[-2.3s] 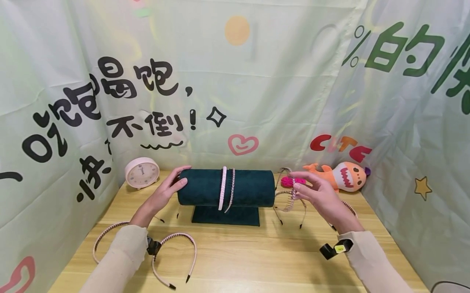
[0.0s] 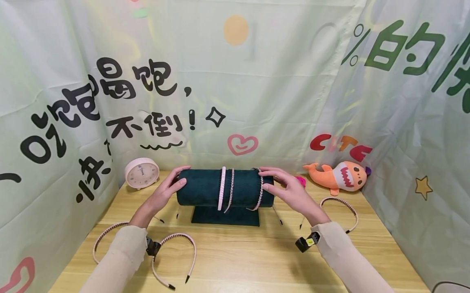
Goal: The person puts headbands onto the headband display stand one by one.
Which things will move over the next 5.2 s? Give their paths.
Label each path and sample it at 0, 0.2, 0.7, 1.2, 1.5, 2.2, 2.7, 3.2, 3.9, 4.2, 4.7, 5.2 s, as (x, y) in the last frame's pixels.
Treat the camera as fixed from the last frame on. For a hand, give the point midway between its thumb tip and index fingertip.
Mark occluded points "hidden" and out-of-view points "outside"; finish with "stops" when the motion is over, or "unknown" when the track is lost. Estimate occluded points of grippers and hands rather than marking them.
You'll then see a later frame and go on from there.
thin pink and black braided headband: (261, 187) (257, 187) (250, 187) (243, 187) stops
right hand: (265, 180) (261, 180) (252, 180) (246, 181) (244, 181) (250, 177) (298, 175) (344, 185) (358, 198) (356, 202) (353, 209) (353, 211)

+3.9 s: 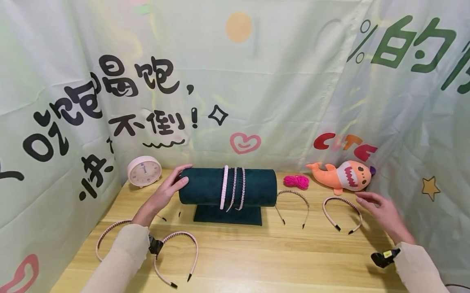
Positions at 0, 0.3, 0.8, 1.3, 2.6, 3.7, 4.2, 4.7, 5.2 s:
thick light pink headband: (340, 198) (340, 198) (339, 197) (345, 203) (357, 211) (367, 221) (372, 226) stops
right hand: (362, 198) (361, 202) (357, 209) (357, 211) (365, 213) (370, 220) stops

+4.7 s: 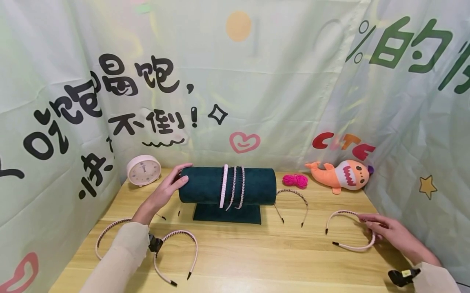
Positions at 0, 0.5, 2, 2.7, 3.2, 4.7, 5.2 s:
thick light pink headband: (369, 223) (367, 221) (338, 193) (308, 185) (290, 183) (276, 184) (265, 184)
right hand: (367, 221) (366, 220) (341, 190) (313, 182) (294, 181) (279, 181) (268, 180)

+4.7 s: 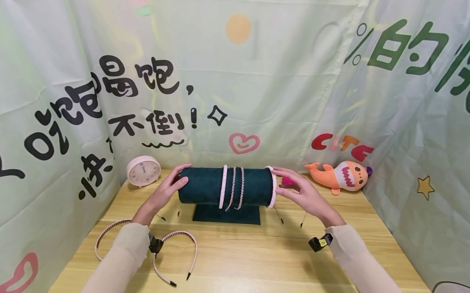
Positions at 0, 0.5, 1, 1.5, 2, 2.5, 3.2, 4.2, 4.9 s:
thick light pink headband: (275, 185) (264, 185) (254, 185) (250, 185) stops
thin pink and black braided headband: (280, 218) (280, 218) (280, 218) (280, 218) (280, 218) (280, 218) (280, 218) (280, 218) (291, 191)
right hand: (278, 181) (267, 181) (256, 180) (253, 180) (252, 180) (266, 175) (302, 176) (313, 193) (307, 202)

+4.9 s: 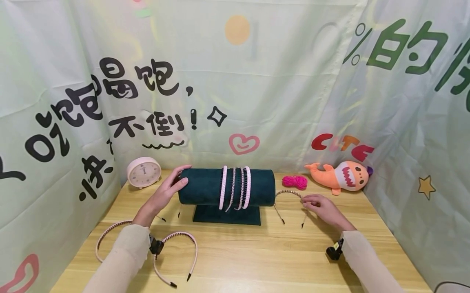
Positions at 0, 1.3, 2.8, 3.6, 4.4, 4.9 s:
thin pink and black braided headband: (291, 191) (294, 195) (310, 205) (320, 211) (326, 215) (322, 207)
right hand: (307, 203) (310, 201) (319, 210) (324, 213) (328, 209) (322, 201)

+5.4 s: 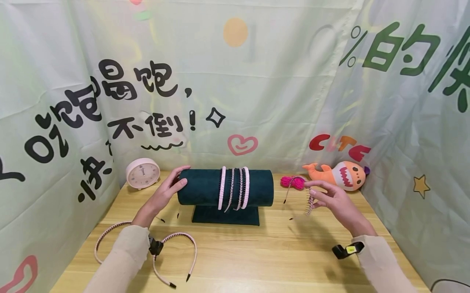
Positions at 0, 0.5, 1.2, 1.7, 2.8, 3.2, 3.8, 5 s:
thin pink and black braided headband: (311, 194) (296, 186) (277, 184) (273, 184) (265, 186) (258, 185) stops
right hand: (312, 189) (297, 182) (280, 180) (275, 178) (268, 179) (262, 179) (259, 179) (267, 179)

